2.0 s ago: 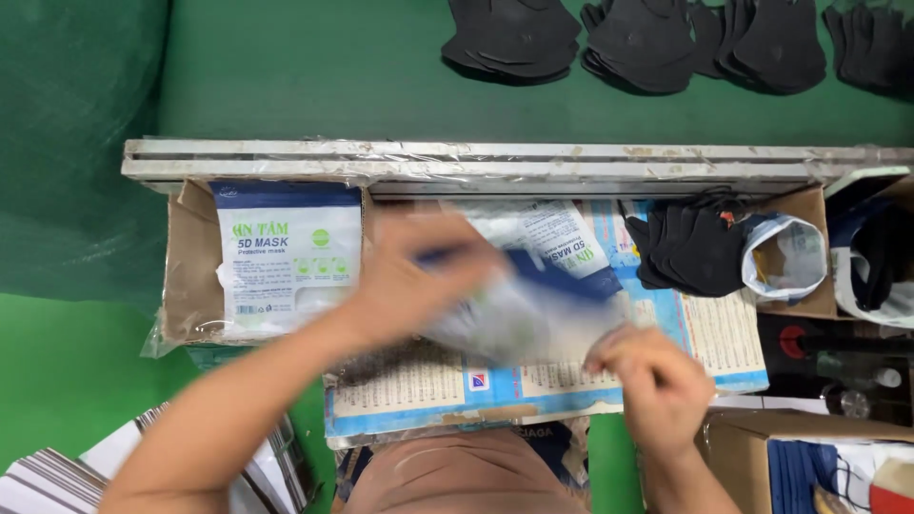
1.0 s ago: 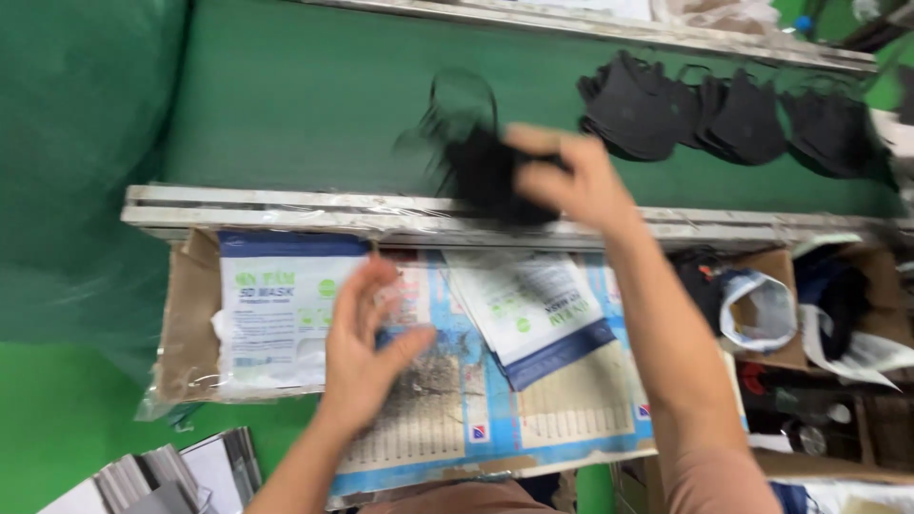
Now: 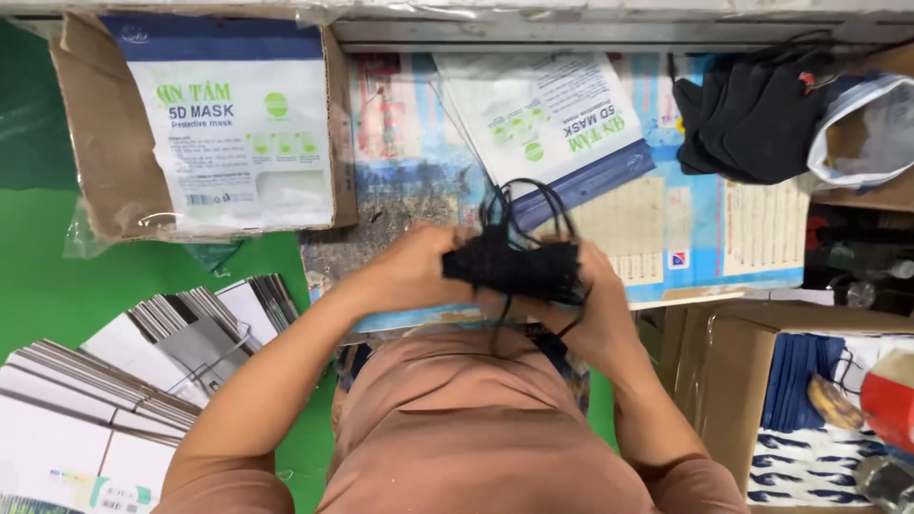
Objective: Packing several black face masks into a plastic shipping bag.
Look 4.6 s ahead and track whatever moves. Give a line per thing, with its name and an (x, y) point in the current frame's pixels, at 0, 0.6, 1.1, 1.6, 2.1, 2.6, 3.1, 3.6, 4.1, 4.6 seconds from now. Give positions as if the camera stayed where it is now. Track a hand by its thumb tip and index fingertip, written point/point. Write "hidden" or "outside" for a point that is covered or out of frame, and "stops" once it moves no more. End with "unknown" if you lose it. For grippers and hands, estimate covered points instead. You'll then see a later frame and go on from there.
stack of black face masks: (514, 267) (534, 331) (672, 214) (662, 203) (677, 251) hidden hidden hidden hidden hidden
white and blue mask bag: (546, 131) (546, 131) (548, 119) (572, 119) (649, 156) (597, 247) (595, 289) (567, 282) (563, 268) hidden
left hand: (490, 301)/(503, 269) (504, 321)/(544, 299) (541, 197)/(547, 187) (569, 194)/(574, 185) (607, 258)/(606, 247) (599, 318)/(608, 295) (603, 267)/(580, 253) (580, 256)/(568, 236) (552, 218)/(544, 205) outside
right hand: (523, 297)/(535, 252) (534, 304)/(520, 248) (624, 219)/(608, 207) (600, 216)/(601, 197) (588, 270)/(596, 240) (584, 277)/(577, 264) (604, 286)/(621, 250) (603, 291)/(608, 290) (603, 299)/(606, 301) outside

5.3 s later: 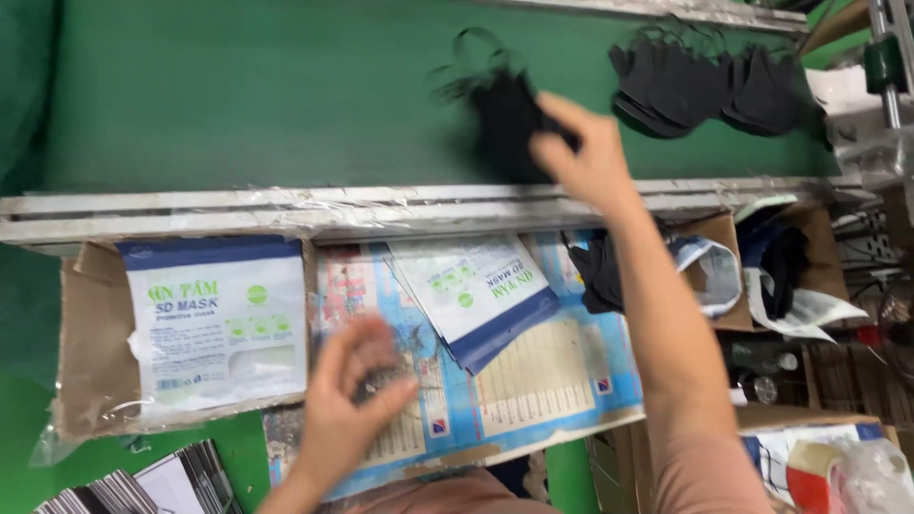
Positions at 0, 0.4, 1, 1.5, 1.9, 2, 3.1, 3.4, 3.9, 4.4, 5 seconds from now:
stack of black face masks: (511, 126) (460, 399) (481, 430) (463, 502) (537, 430) (584, 370) (579, 405) (552, 470) hidden hidden hidden
white and blue mask bag: (478, 297) (478, 297) (478, 297) (478, 297) (478, 297) (461, 300) (467, 345) (481, 375) (511, 456) (509, 487) (512, 475)
left hand: (412, 384)/(385, 330) (441, 406)/(436, 372) (442, 466)/(454, 428) (447, 470)/(467, 434) (477, 411)/(504, 385) (482, 382)/(499, 352) (525, 410)/(515, 415) (531, 455)/(524, 436) (562, 504)/(553, 445) (551, 485)/(573, 449) (550, 462)/(535, 454)
right hand: (542, 149)/(540, 111) (487, 435)/(492, 357) (489, 459)/(496, 413) (477, 459)/(465, 413) (520, 428)/(510, 386) (537, 393)/(527, 369) (523, 413)/(515, 391) (514, 450)/(516, 423) (529, 503)/(517, 440) (541, 473)/(526, 452) (543, 455)/(543, 444)

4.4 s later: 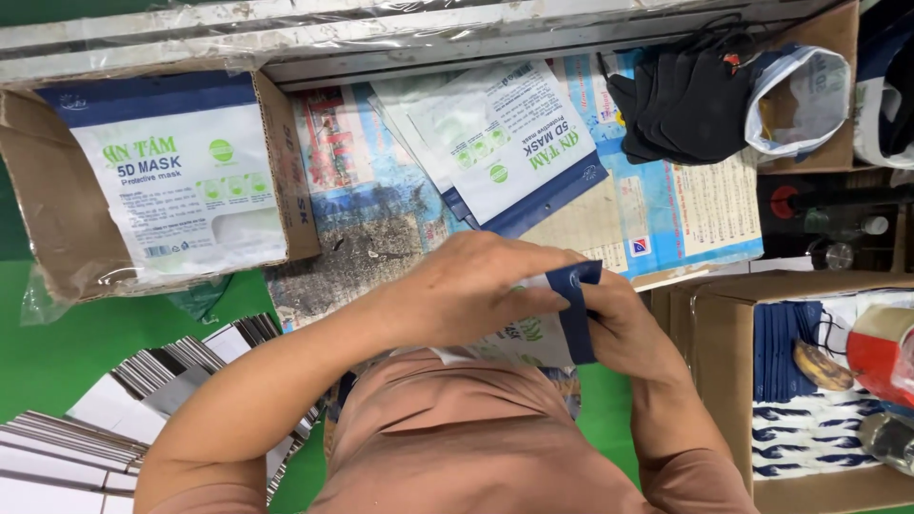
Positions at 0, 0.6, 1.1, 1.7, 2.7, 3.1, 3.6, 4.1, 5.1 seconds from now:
white and blue mask bag: (521, 317) (532, 306) (530, 273) hidden hidden hidden hidden hidden hidden
stack of black face masks: hidden hidden hidden outside outside (457, 239) (477, 285) (484, 277) (468, 323)
left hand: (559, 306)/(591, 270) (561, 281)/(546, 277) (540, 235)/(532, 229) outside (397, 234)/(378, 195) (452, 257)/(440, 205) (408, 304)/(452, 257) (419, 286)/(458, 269) (456, 323)/(469, 285)
right hand: (557, 305)/(541, 283) (558, 283)/(560, 272) (573, 294)/(581, 297) (609, 219)/(597, 221) outside (480, 291)/(484, 201) (497, 314)/(511, 264) (486, 312)/(485, 268) (478, 314)/(476, 265)

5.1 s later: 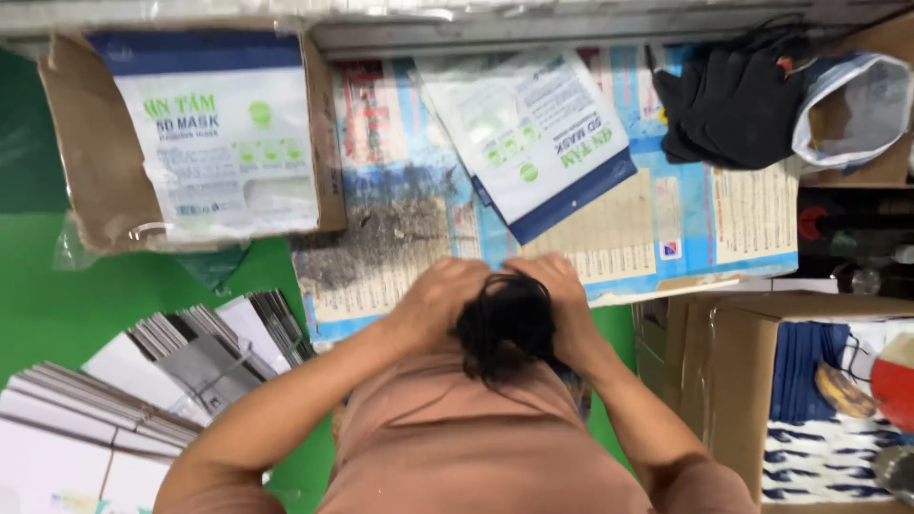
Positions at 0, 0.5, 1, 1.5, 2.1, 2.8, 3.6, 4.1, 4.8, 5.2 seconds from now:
stack of black face masks: (506, 321) (571, 312) (677, 218) (609, 237) hidden hidden hidden hidden hidden hidden
white and blue mask bag: (536, 143) (536, 143) (533, 135) (546, 146) (541, 242) (584, 307) (562, 293) outside hidden hidden
left hand: (490, 320)/(507, 283) (551, 287)/(575, 260) (546, 210)/(549, 205) (568, 184)/(560, 188) (591, 311)/(601, 290) (614, 304)/(611, 287) (585, 272)/(572, 262) outside (603, 266)/(590, 259) (606, 381)/(601, 369)
right hand: (511, 313)/(514, 264) (572, 293)/(571, 243) (635, 226)/(621, 214) (594, 257)/(593, 241) (569, 283)/(576, 234) (623, 297)/(647, 264) (619, 319)/(620, 310) (663, 268)/(650, 276) (573, 270)/(572, 264) (574, 267)/(575, 261)

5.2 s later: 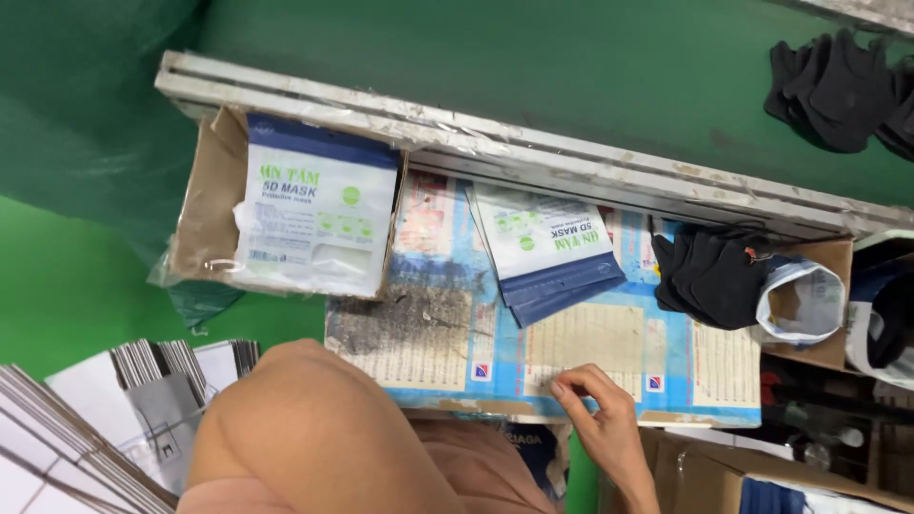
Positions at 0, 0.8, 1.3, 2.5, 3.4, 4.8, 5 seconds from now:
stack of black face masks: (831, 93) (831, 93) (687, 90) (509, 377) (608, 359) (623, 393) (648, 444)
white and blue mask bag: (546, 246) (546, 246) (546, 246) (546, 246) (546, 246) (571, 292) (587, 307)
left hand: (576, 503)/(573, 489) (449, 361)/(451, 348) (482, 312)/(474, 272) (472, 377)/(485, 354) (516, 327)/(543, 309) (567, 372)/(573, 362) (585, 396)/(591, 378)
right hand: (558, 385)/(559, 380) (674, 138)/(756, 67) (665, 148)/(680, 113) (505, 392)/(516, 336) (568, 375)/(550, 363) (534, 413)/(537, 377) (566, 405)/(569, 384)

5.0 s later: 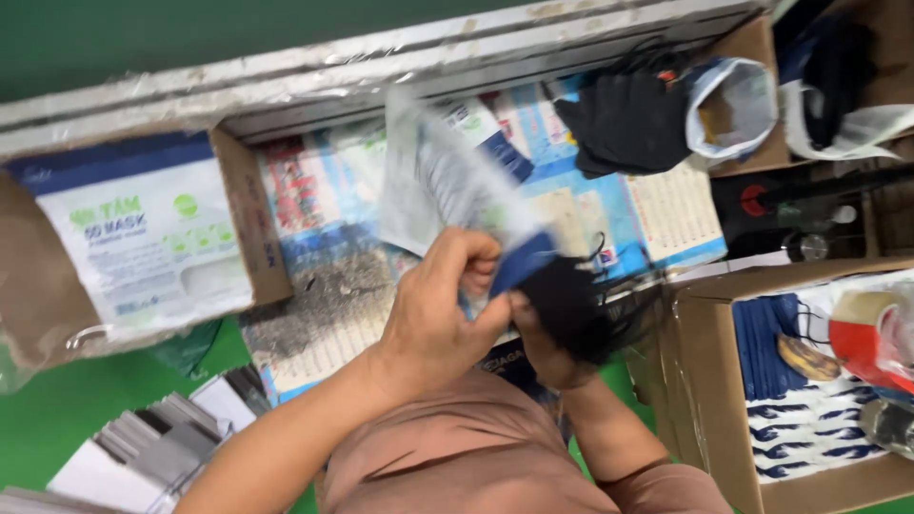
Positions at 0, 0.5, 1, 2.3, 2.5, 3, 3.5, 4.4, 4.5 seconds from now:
white and blue mask bag: (460, 193) (470, 311) (488, 326) outside hidden hidden hidden hidden hidden
stack of black face masks: outside outside outside outside outside outside outside (443, 173) (413, 198)
pile of empty mask bags: (478, 143) (478, 143) (478, 143) (478, 143) (478, 143) (434, 171) (430, 161) (404, 151) (404, 151)
left hand: (502, 285)/(496, 265) (536, 368)/(532, 327) (505, 320)/(496, 312) outside (226, 134)/(202, 85) (467, 249)/(443, 172) (469, 241)/(448, 186) (445, 231)/(421, 187) (433, 246)/(422, 213)
right hand: (518, 296)/(513, 274) (523, 299)/(517, 299) (516, 316)/(521, 307) (597, 234)/(587, 239) (547, 255)/(544, 250) (532, 195)/(538, 154) outside (502, 259)/(499, 177) (495, 295)/(492, 182)

